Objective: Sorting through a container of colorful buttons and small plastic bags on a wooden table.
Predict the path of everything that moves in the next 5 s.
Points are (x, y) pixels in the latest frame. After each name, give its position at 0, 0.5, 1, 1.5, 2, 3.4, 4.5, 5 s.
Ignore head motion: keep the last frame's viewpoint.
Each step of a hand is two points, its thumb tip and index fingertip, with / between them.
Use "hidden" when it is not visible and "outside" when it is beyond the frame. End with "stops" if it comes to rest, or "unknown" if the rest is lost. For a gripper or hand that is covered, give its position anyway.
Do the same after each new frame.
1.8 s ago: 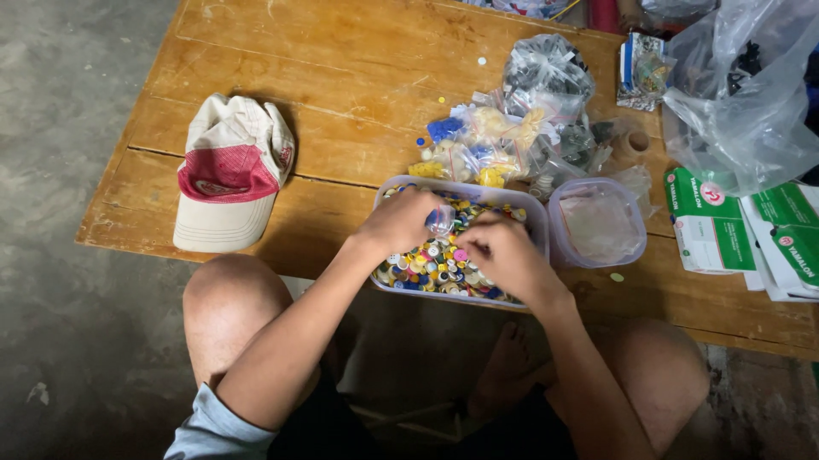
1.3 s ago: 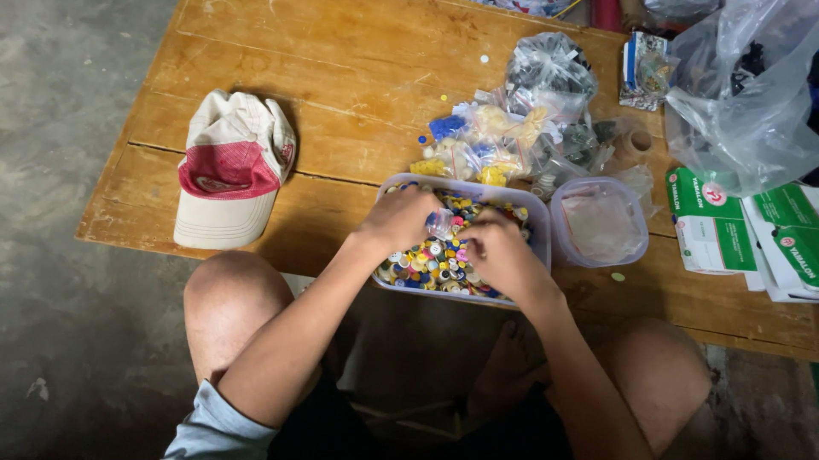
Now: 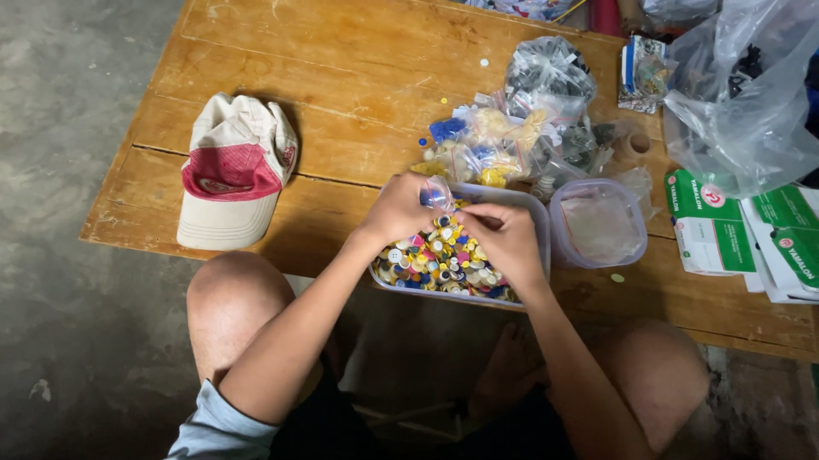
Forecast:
small zip bag of blue buttons: (435, 194) (437, 188) (439, 193) (448, 203) (443, 191) (448, 185) (450, 211) (450, 230)
blue button: hidden hidden (464, 205) (482, 190) hidden hidden hidden hidden
left hand: (444, 215)/(451, 212) (451, 207)/(465, 199) (448, 210)/(462, 186) (468, 221)/(466, 205) (474, 198)/(463, 205) (469, 197)/(453, 186) (470, 234)/(454, 204) (448, 242)/(453, 229)
right hand: (461, 217)/(459, 209) (469, 206)/(464, 197) (464, 215)/(464, 200) (484, 198)/(487, 187) (486, 212)/(478, 198) (459, 244)/(452, 238) (467, 242)/(464, 240) (477, 232)/(470, 225)

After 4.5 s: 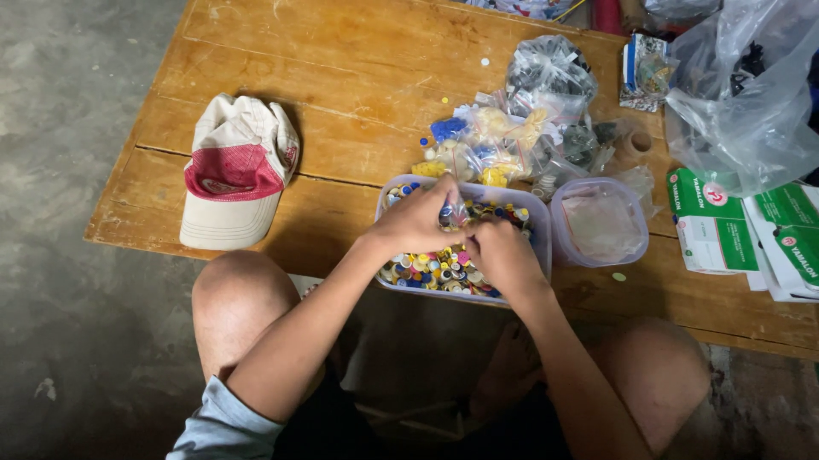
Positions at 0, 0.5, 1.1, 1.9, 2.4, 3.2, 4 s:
small zip bag of blue buttons: (452, 211) (452, 229) (447, 199) (457, 211) (431, 171) (416, 164) (429, 162)
left hand: (472, 233)/(456, 203) (449, 241)/(454, 228) (457, 220)/(461, 199) (476, 231)/(472, 214) (462, 167)/(429, 160) (432, 167)/(422, 159) (448, 166)/(428, 157)
right hand: (469, 242)/(466, 239) (479, 232)/(472, 225) (475, 226)/(474, 215) (470, 208)/(471, 200) (494, 223)/(493, 218) (421, 240)/(419, 215) (437, 228)/(434, 212)

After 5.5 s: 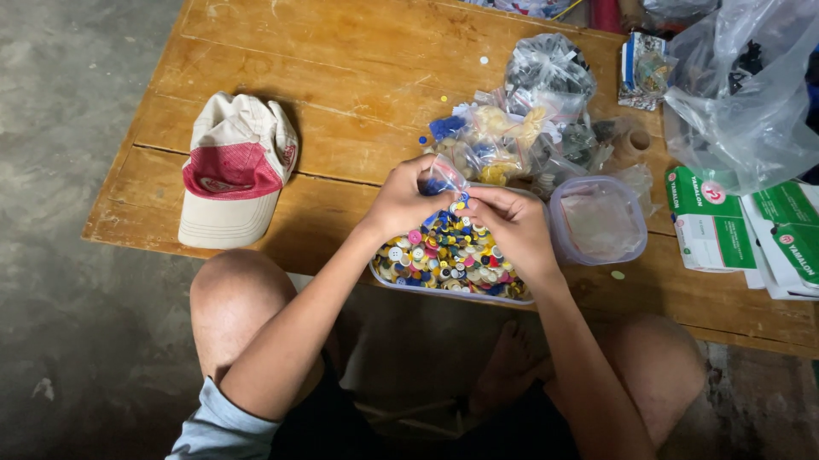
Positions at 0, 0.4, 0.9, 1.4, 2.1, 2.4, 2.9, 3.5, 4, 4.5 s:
small zip bag of blue buttons: (442, 180) (442, 182) (452, 196) (423, 162) (446, 212) (450, 208) (442, 200) (434, 185) (437, 190) (453, 199)
left hand: (457, 197)/(457, 182) (460, 198)/(458, 178) (467, 212)/(464, 193) (439, 171)/(429, 151) (440, 220)/(436, 213) (441, 217)/(438, 211) (452, 209)/(458, 202) (454, 192)/(455, 185) (465, 200)/(468, 187) (484, 213)/(472, 200)
right hand: (467, 203)/(464, 190) (480, 199)/(473, 185) (477, 192)/(464, 174) (467, 237)/(466, 232) (458, 227)/(452, 221) (456, 226)/(453, 219) (469, 215)/(466, 210) (483, 201)/(472, 187) (472, 200)/(473, 187) (482, 195)/(469, 178)

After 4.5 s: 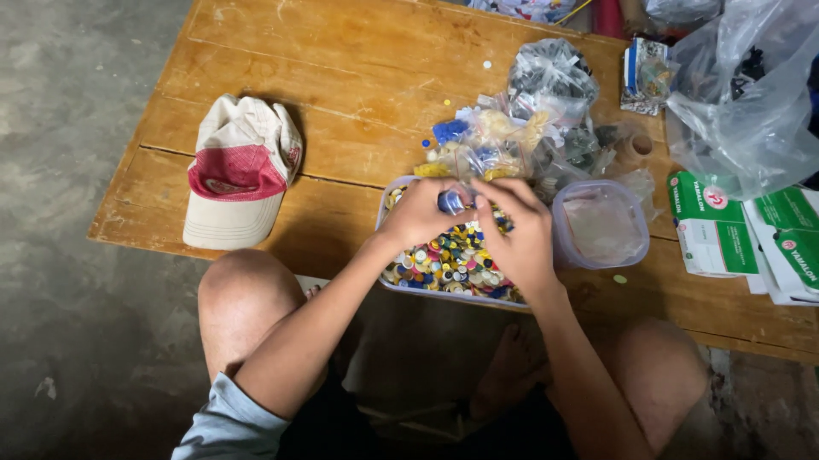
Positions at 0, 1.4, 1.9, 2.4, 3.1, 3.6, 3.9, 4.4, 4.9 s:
small zip bag of blue buttons: (454, 201) (427, 165) (445, 166) (433, 169) (442, 178) (440, 181) (465, 202) stops
blue button: hidden hidden hidden hidden hidden (476, 194) (494, 183) (489, 186) (482, 192)
left hand: (485, 215)/(474, 203) (447, 163)/(433, 147) (460, 176)/(445, 158) (454, 179)/(440, 167) (457, 184)/(441, 170) (465, 186)/(455, 176) (471, 185)/(476, 187) (474, 187)/(487, 181) (473, 186)/(487, 174)
right hand: (484, 197)/(471, 180) (443, 225)/(434, 219) (445, 217)/(443, 211) (458, 226)/(445, 210) (452, 230)/(447, 230) (472, 199)/(473, 190) (491, 188)/(492, 176) (492, 190)/(491, 181) (492, 195)/(485, 186)

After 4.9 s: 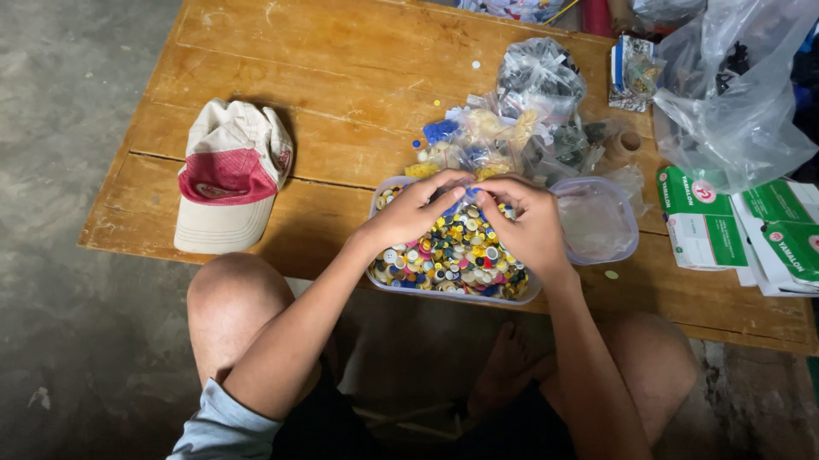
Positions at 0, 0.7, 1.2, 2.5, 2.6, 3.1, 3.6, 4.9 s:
small zip bag of blue buttons: (458, 201) (462, 200) (456, 200) (423, 152) (420, 147) stops
left hand: (463, 185)/(477, 174) (464, 188)/(476, 175) (447, 169)/(464, 168) (459, 236)/(454, 238) (462, 240)/(451, 242) (450, 264)/(445, 218) (456, 234)/(455, 216) (457, 201)/(455, 212)
right hand: (482, 195)/(475, 185) (500, 188)/(474, 175) (480, 190)/(478, 170) (435, 150)/(441, 146) (433, 141)/(437, 139) (571, 181)/(577, 188) (581, 195)/(578, 202) (460, 210)/(456, 195)

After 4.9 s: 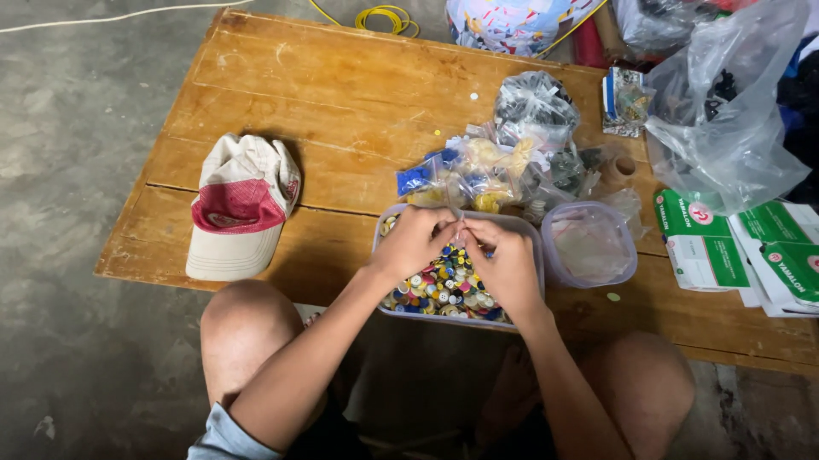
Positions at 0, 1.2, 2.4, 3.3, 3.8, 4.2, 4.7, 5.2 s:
small clear zip bag: (459, 231) (450, 238) (423, 215) (414, 234) (436, 234) (433, 234) (439, 236) (443, 241)
white button: hidden hidden hidden hidden (457, 271) (473, 238) (466, 240) (465, 236)
left hand: (459, 227)/(457, 238) (455, 252)/(463, 228) (443, 210)/(444, 227) (433, 198)/(442, 217) (458, 245)/(456, 223) (453, 251)/(453, 222) (452, 255)/(454, 224) (459, 263)/(463, 231)
right hand: (462, 236)/(458, 222) (467, 230)/(462, 222) (482, 239)/(476, 220) (465, 260)/(451, 246) (455, 281)/(450, 266) (469, 249)/(465, 234) (477, 246)/(472, 232) (462, 246)/(461, 228)

